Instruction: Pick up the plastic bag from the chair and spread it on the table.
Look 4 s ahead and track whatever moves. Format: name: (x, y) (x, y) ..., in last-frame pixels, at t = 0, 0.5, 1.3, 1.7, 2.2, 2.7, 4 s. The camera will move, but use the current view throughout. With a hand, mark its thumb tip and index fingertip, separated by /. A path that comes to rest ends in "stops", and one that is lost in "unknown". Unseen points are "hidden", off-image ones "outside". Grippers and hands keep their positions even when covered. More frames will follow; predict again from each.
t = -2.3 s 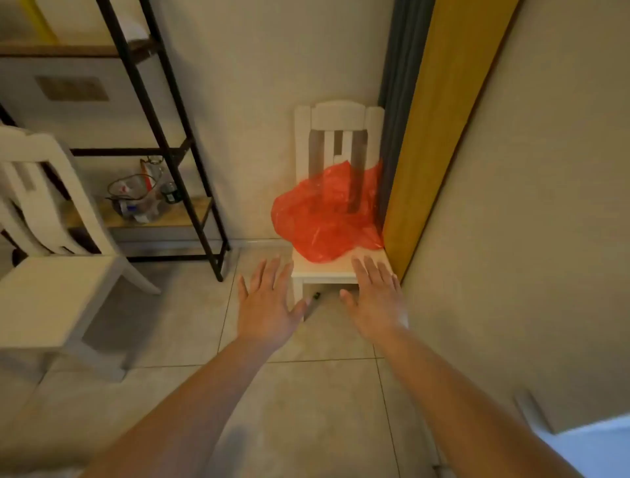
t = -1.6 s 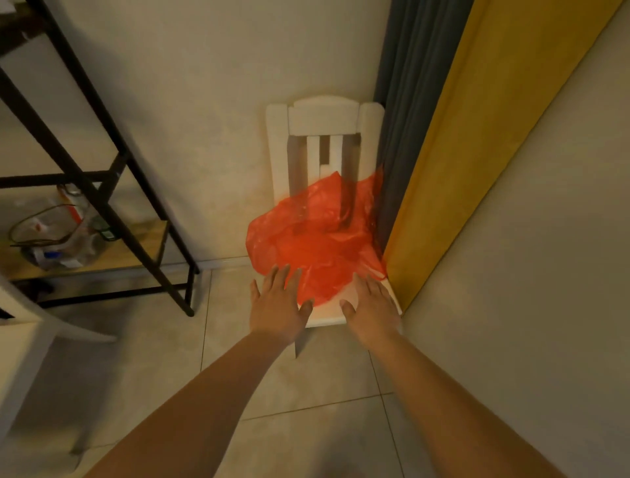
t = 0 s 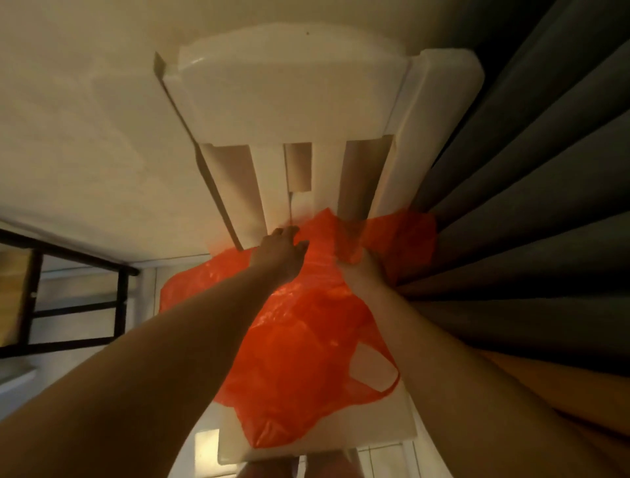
red plastic bag: (305, 330) (297, 346) (263, 436) outside outside outside hidden
left hand: (308, 236)/(296, 223) (307, 278)/(298, 290) (163, 445)/(179, 387) outside outside unknown
right hand: (329, 260)/(350, 249) (309, 318)/(286, 311) (319, 424)/(317, 399) outside unknown

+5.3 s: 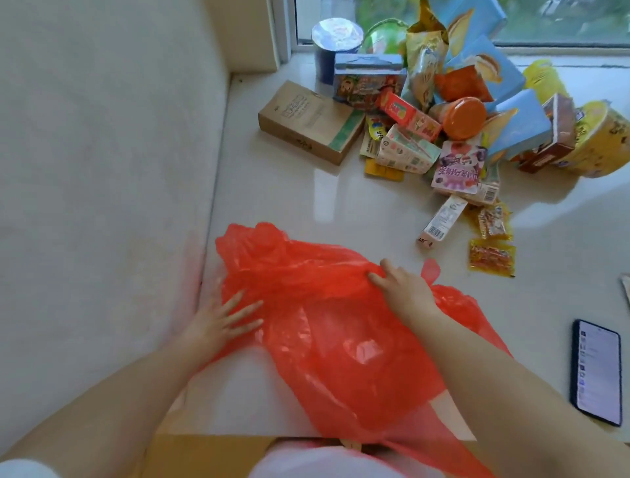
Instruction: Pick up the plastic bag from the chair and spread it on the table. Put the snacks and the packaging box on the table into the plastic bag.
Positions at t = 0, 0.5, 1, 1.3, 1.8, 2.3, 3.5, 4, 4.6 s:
red plastic bag: (349, 340) (348, 330) (373, 354) (375, 365) (372, 374) (403, 342) stops
white drink carton: (443, 220) (443, 220) (443, 220) (443, 220) (443, 220) (450, 214) (439, 213) (436, 209) (436, 208)
small yellow snack packet: (491, 257) (491, 257) (491, 257) (491, 257) (491, 257) (480, 255) (472, 234) (468, 219) (467, 218)
small yellow snack packet: (491, 221) (491, 221) (491, 221) (491, 221) (491, 221) (491, 221) (474, 217) (466, 213) (466, 213)
left hand: (232, 331)/(267, 313) (323, 260)/(356, 232) (327, 279)/(322, 280) (321, 282)/(326, 258) (356, 303)/(337, 300) (455, 228)/(442, 208) (445, 225)/(427, 209) (443, 224)/(424, 210) (440, 222)/(422, 209)
right hand: (386, 282)/(367, 268) (395, 306)/(379, 288) (403, 287)/(399, 268) (404, 319)/(397, 279) (407, 315)/(407, 298) (496, 254)/(490, 244) (475, 228)/(487, 216) (478, 225)/(475, 216) (475, 211)/(468, 208)

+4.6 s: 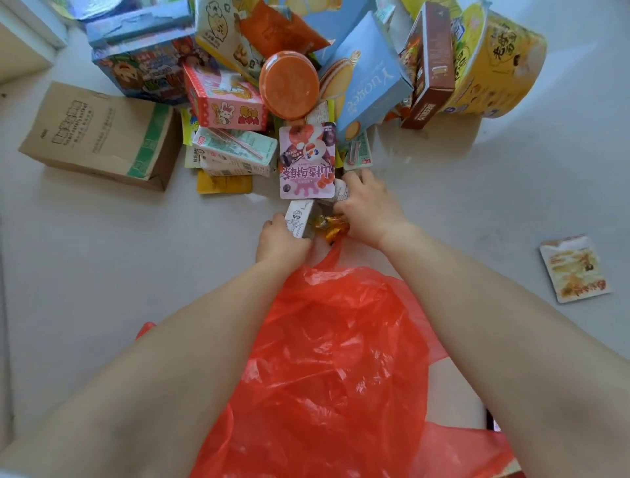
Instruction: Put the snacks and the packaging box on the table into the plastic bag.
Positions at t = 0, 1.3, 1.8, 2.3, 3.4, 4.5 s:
white drink carton: (300, 219) (240, 418) (233, 444) (222, 440) stops
white drink carton: (339, 190) (320, 337) (291, 370) (285, 367) (303, 383) (303, 383)
small yellow snack packet: (333, 229) (312, 388) (290, 425) (268, 437) (295, 437) (295, 437)
small yellow snack packet: (328, 224) (314, 366) (295, 399) (282, 404) (291, 423) (291, 423)
left hand: (307, 238)/(285, 223) (221, 413)/(235, 384) (235, 454)/(234, 402) (252, 402)/(249, 369) (351, 304)/(335, 258) (566, 223)/(542, 194)
right hand: (343, 214)/(338, 209) (324, 418)/(331, 390) (301, 444)/(296, 404) (280, 429)/(286, 376) (383, 309)/(381, 285) (587, 270)/(572, 238)

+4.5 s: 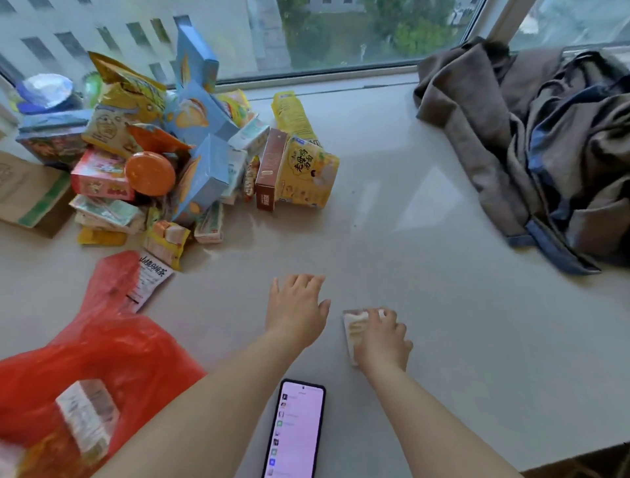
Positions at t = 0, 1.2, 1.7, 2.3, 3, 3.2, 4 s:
pink and white tea pouch: (148, 279) (145, 268) (159, 280) (159, 287) (124, 280) (116, 261) (137, 236)
flat white and orange sachet: (360, 333) (182, 255) (149, 246) (161, 255) (151, 286) (147, 259) (150, 203)
yellow-green snack packet: (165, 241) (165, 241) (145, 229) (150, 244) (144, 258) (140, 237) (137, 188)
mint green drink carton: (106, 212) (106, 212) (106, 212) (106, 212) (106, 212) (106, 212) (95, 201)
left hand: (326, 293)/(322, 269) (141, 281)/(140, 262) (140, 284)/(140, 257) (142, 288)/(145, 284) (107, 279)/(108, 277) (105, 262)/(90, 266) (121, 224)/(137, 206)
right hand: (369, 337)/(367, 309) (193, 252)/(198, 254) (155, 237)/(168, 229) (163, 251)/(182, 235) (139, 265)/(153, 269) (131, 253)/(162, 243) (137, 202)/(153, 177)

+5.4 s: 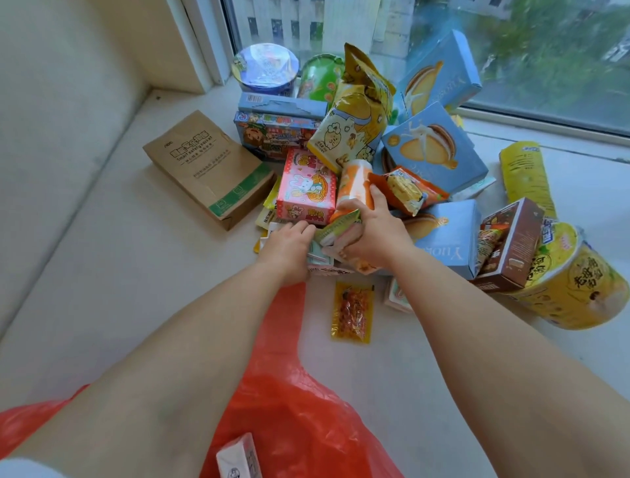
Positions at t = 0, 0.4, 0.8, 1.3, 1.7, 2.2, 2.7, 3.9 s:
red plastic bag: (276, 419) (276, 419) (276, 419) (276, 419) (276, 419) (276, 419) (276, 419) outside
pink and white tea pouch: (325, 268) (329, 272) (294, 288) outside outside outside outside outside
flat white and orange sachet: (352, 248) (353, 250) (365, 267) outside outside outside outside outside
yellow-green snack packet: (340, 229) (344, 233) (373, 223) (270, 387) outside outside outside outside
orange snack cup: (353, 189) (361, 194) (398, 191) (255, 439) outside outside outside outside
mint green drink carton: (317, 252) (313, 253) (289, 252) (169, 393) outside outside (85, 450) outside
left hand: (313, 267)/(315, 233) (315, 277)/(309, 246) (300, 288)/(284, 241) (192, 445)/(166, 393) outside outside/(68, 476) outside/(77, 424) outside/(240, 457)
right hand: (345, 246)/(338, 206) (336, 251)/(346, 211) (347, 257)/(376, 201) (233, 456)/(246, 402) outside outside outside outside/(456, 472)

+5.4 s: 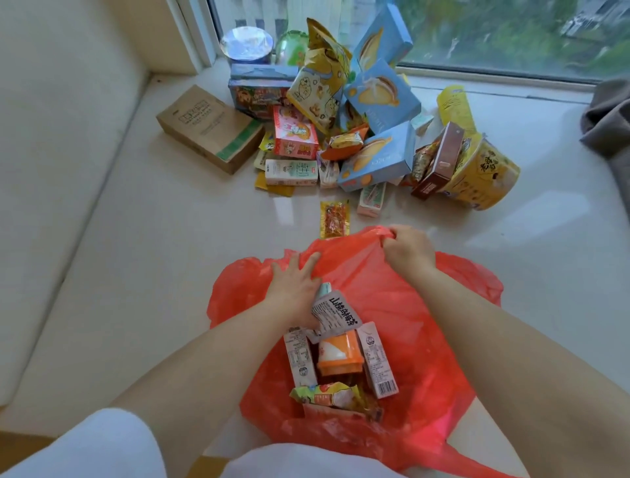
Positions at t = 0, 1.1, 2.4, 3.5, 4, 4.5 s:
pink and white tea pouch: (333, 315) (303, 290) stops
small yellow snack packet: (335, 219) (335, 219) (335, 219) (336, 219) (336, 220) (301, 170)
light blue cookie box: (377, 158) (377, 158) (377, 158) (378, 154) (374, 158) (364, 166)
left hand: (319, 324)/(316, 279) (282, 313)/(299, 294) (277, 301)/(282, 272) (334, 213)/(320, 206) (332, 224)/(321, 211) (297, 174)/(288, 169)
right hand: (385, 231)/(384, 243) (377, 290)/(372, 253) (401, 324)/(384, 297) (374, 173)/(362, 151) (389, 176)/(384, 162) (373, 158)/(382, 166)

